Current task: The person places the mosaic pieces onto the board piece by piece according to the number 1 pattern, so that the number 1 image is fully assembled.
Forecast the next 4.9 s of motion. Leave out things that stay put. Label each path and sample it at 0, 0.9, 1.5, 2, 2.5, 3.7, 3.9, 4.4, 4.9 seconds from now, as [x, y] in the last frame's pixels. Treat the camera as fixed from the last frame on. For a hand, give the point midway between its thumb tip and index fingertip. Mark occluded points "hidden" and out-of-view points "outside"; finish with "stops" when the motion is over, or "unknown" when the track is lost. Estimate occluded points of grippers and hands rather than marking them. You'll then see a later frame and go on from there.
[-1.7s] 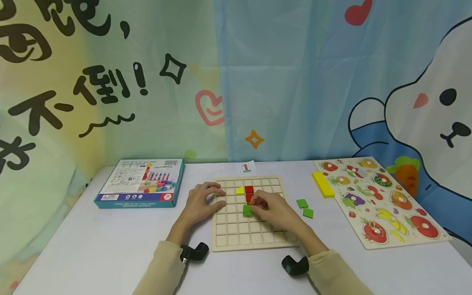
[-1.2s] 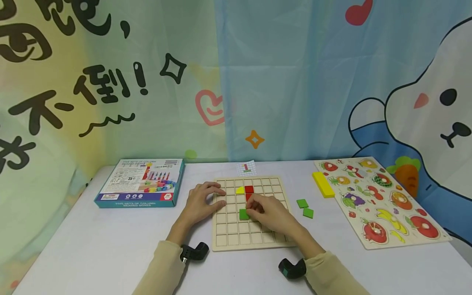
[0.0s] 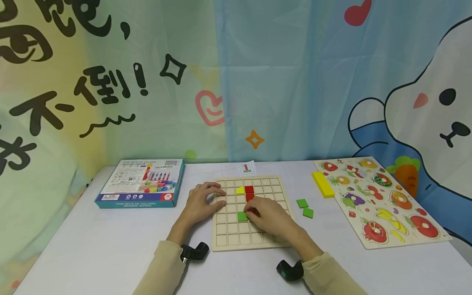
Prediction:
green square mosaic tile: [302, 203] [302, 203] hidden hidden [301, 204] [297, 200] [294, 199] [290, 198] [284, 198]
right hand: [251, 212] [265, 200] [284, 193] [294, 193] [300, 199] [296, 198] [295, 197] [291, 197] [286, 197]

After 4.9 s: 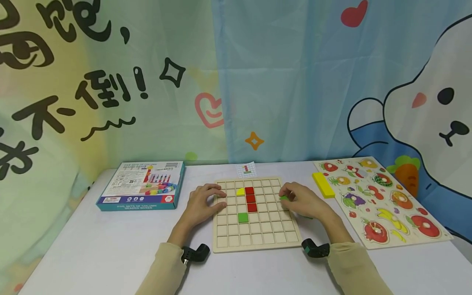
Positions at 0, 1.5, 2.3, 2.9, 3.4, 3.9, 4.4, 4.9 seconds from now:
green square mosaic tile: [284, 198] [262, 214] [255, 216] stops
right hand: [286, 198] [264, 214] [258, 218] [257, 219] [257, 218] [259, 217] [268, 210] [280, 208]

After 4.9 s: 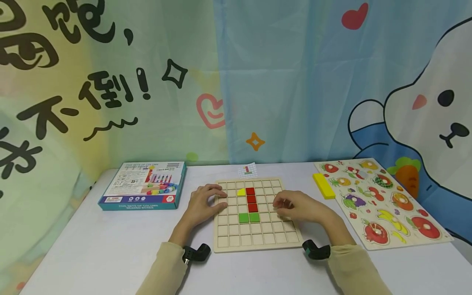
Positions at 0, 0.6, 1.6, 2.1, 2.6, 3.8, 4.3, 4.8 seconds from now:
green square mosaic tile: [309, 214] [309, 214] [309, 214] [298, 208] [290, 210] [277, 206] [271, 208] hidden
right hand: [281, 208] [293, 206] [311, 215] [304, 213] [295, 214] [278, 210] [273, 210] unknown

